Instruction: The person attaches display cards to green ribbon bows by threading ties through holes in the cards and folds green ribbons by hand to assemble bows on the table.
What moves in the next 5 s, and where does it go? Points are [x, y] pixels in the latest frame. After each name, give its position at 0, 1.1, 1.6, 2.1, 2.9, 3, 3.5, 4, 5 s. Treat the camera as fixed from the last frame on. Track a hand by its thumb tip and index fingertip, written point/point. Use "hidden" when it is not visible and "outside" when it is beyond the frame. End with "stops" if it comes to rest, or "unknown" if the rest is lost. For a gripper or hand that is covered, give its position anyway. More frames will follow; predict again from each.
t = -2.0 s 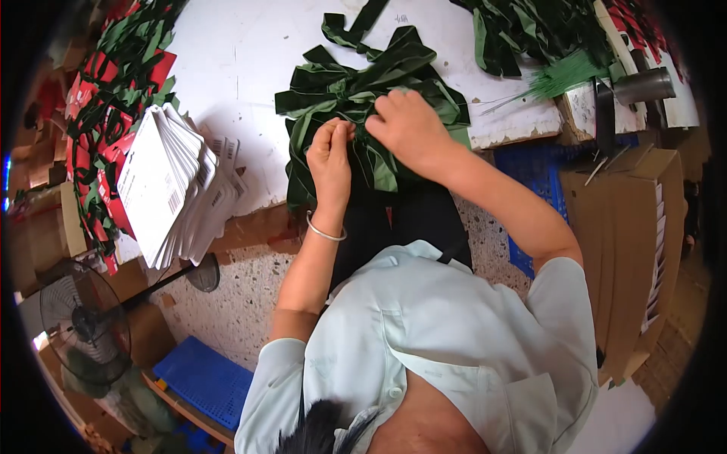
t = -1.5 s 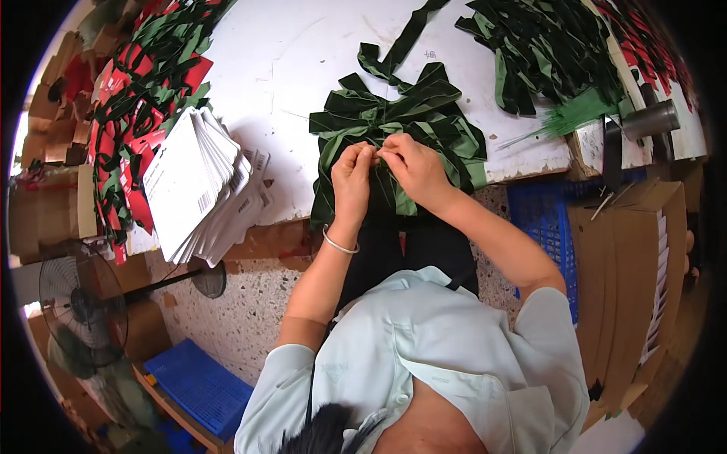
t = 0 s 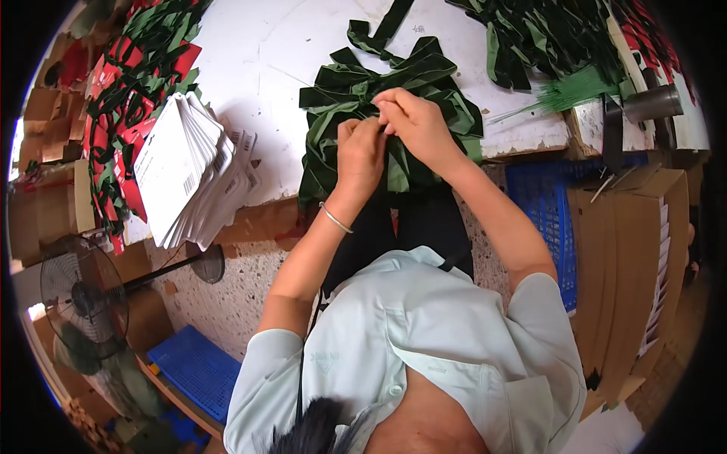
green velvet bow with wire tie: [370, 104] [350, 115] [357, 118] [384, 99] [387, 95] [389, 97] [322, 151] [321, 146] [469, 124]
red and white display card: [168, 170] [167, 177] [157, 164] [276, 108] [282, 101] [301, 106] [398, 143] [397, 140] [386, 126]
left hand: [382, 135]/[382, 121] [195, 207]/[185, 192] [150, 267]/[145, 242] [252, 156]/[249, 143] [272, 158]/[260, 145] [291, 158]/[283, 145] [390, 194]/[405, 173] [381, 194]/[395, 174] [373, 130]/[374, 128]
right hand: [383, 105]/[376, 103] [369, 109]/[362, 106] [370, 118]/[362, 115] [344, 112]/[337, 113] [339, 113]/[339, 119] [343, 118]/[340, 118] [413, 159]/[407, 133] [405, 162]/[387, 145] [384, 130]/[389, 131]

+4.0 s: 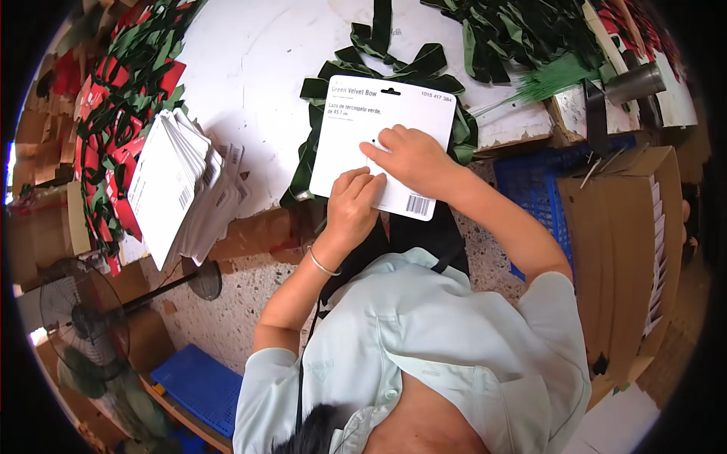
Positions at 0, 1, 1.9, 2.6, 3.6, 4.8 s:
green velvet bow with wire tie: [307, 153] [450, 121] [450, 135] [446, 117] [297, 173] [274, 114]
red and white display card: [381, 142] [371, 122] [374, 133] [366, 125] [346, 137] [194, 139]
left hand: [369, 196]/[381, 175] [357, 134]/[357, 132] [371, 150]/[365, 151] [356, 153]/[358, 141] [356, 150]/[352, 145] [209, 196]/[212, 172]
right hand: [391, 163]/[371, 148] [367, 133]/[372, 134] [379, 185]/[377, 183] [374, 146]/[364, 137] [368, 130]/[352, 122] [378, 153]/[363, 127]

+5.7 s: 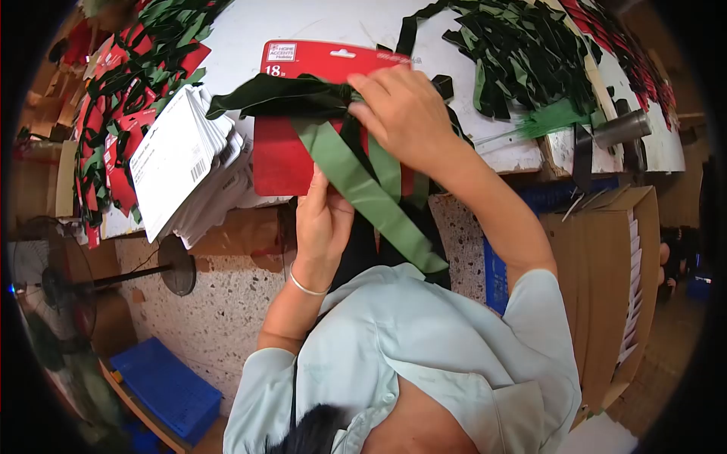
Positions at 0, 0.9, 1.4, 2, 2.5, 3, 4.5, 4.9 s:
green velvet bow with wire tie: [338, 100] [257, 236] [165, 254] [206, 258] [240, 236] [259, 226] [349, 255] [347, 257]
red and white display card: [327, 119] [209, 239] [169, 251] [211, 257] [245, 235] [257, 228] [342, 246] [342, 246]
left hand: [315, 166]/[335, 147] [201, 314]/[197, 280] [184, 310]/[179, 280] [215, 305]/[211, 279] [237, 281]/[234, 259] [245, 274]/[243, 254] [325, 279]/[324, 270] [325, 270]/[320, 263]
right hand: [359, 111]/[362, 87] [431, 65]/[437, 64] [345, 91]/[339, 59] [245, 210]/[258, 219] [310, 223]/[310, 213] [327, 203]/[332, 175] [381, 229]/[369, 214] [380, 234]/[370, 222]

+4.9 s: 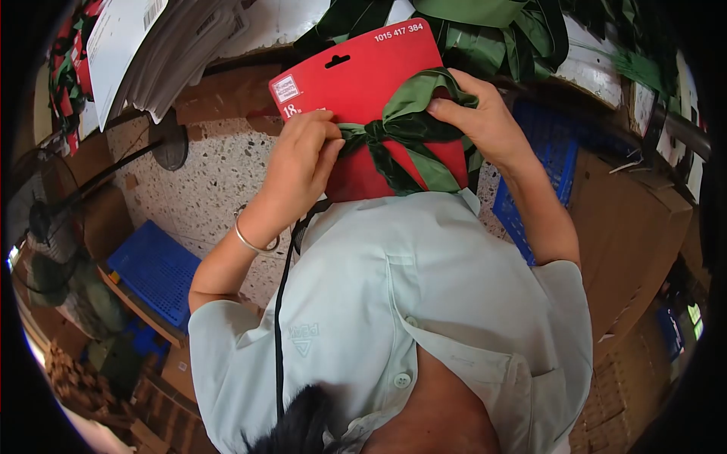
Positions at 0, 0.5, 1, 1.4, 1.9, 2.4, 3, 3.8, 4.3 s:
green velvet bow with wire tie: [375, 131] [386, 125] [386, 125] [419, 61] [424, 2] [419, 7] [413, 12] [415, 11] [409, 6]
red and white display card: [369, 113] [378, 113] [382, 114] [413, 51] outside [404, 1] [404, 6] outside [402, 10]
left hand: [338, 146]/[333, 135] [324, 179]/[313, 178] [347, 145]/[343, 130] [378, 59]/[375, 48] [387, 20]/[380, 8] [386, 19]/[382, 10] [384, 29]/[377, 27] [404, 11]/[404, 11] [383, 15]/[375, 8]
right hand: [432, 107]/[417, 86] [439, 101]/[428, 84] [438, 101]/[427, 84] [490, 38]/[472, 13] [451, 9]/outside [435, 15]/outside [430, 20]/outside [427, 15]/[420, 4] outside

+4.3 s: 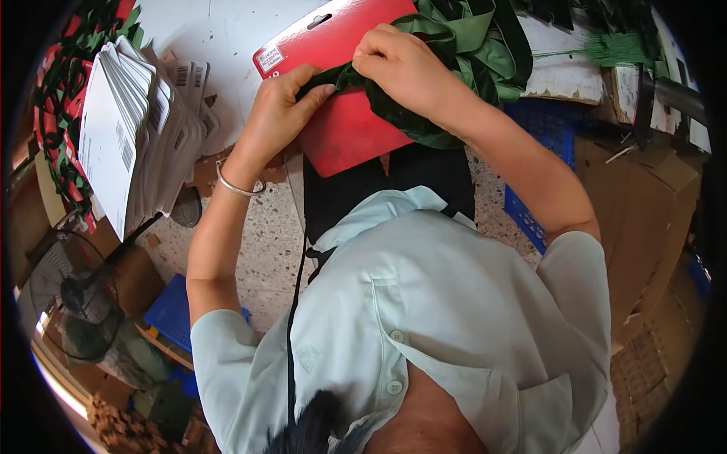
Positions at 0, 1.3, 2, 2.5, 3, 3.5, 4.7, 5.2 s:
green velvet bow with wire tie: [352, 75] [352, 64] [311, 169] [283, 208] [236, 262] [128, 269] [84, 129] [76, 129]
red and white display card: [346, 82] [346, 65] [301, 152] [282, 202] [233, 242] [132, 270] [82, 121] [76, 109]
left hand: [330, 91]/[322, 83] [266, 110]/[260, 96] [235, 221]/[238, 196] [224, 255]/[227, 241] [209, 282]/[207, 270] [150, 288]/[146, 279] [101, 126]/[79, 131] [86, 131]/[66, 135]
right hand: [356, 61]/[362, 62] [397, 20]/outside [407, 103]/[371, 66] [362, 204]/[339, 170] [240, 201]/[249, 195] [301, 126]/[308, 132] [315, 122]/[319, 123] [311, 131]/[313, 129]

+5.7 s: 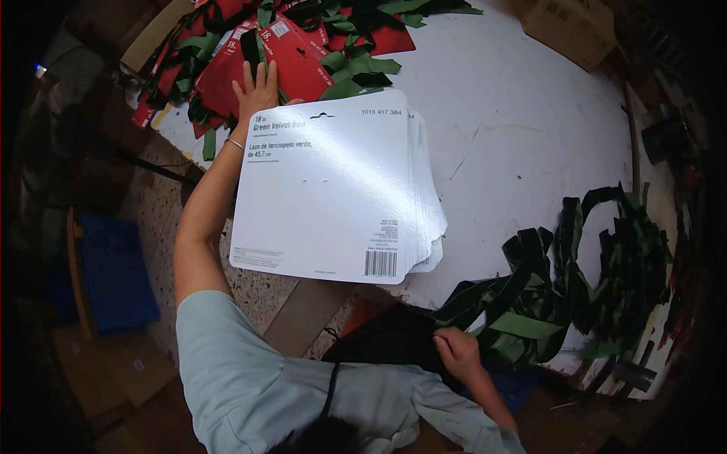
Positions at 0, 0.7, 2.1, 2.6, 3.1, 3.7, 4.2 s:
green velvet bow with wire tie: [252, 48] [237, 55] [270, 72] stops
red and white display card: [278, 66] [263, 64] [303, 73] stops
long green ribbon strip: [525, 326] [525, 326] [525, 326] [518, 323] [515, 313] [500, 282] [508, 278]
left hand: [298, 102]/[271, 62] [251, 76]/[234, 53] outside [519, 324]/[522, 302] [496, 277]/[499, 272] [449, 265]/[454, 250] [491, 320]/[495, 314]
right hand: [436, 339]/[436, 334] [436, 348]/[436, 342] [522, 321]/[533, 309] [530, 329]/[536, 323] [561, 296]/[566, 288] [537, 348]/[550, 340] [533, 351]/[534, 343]

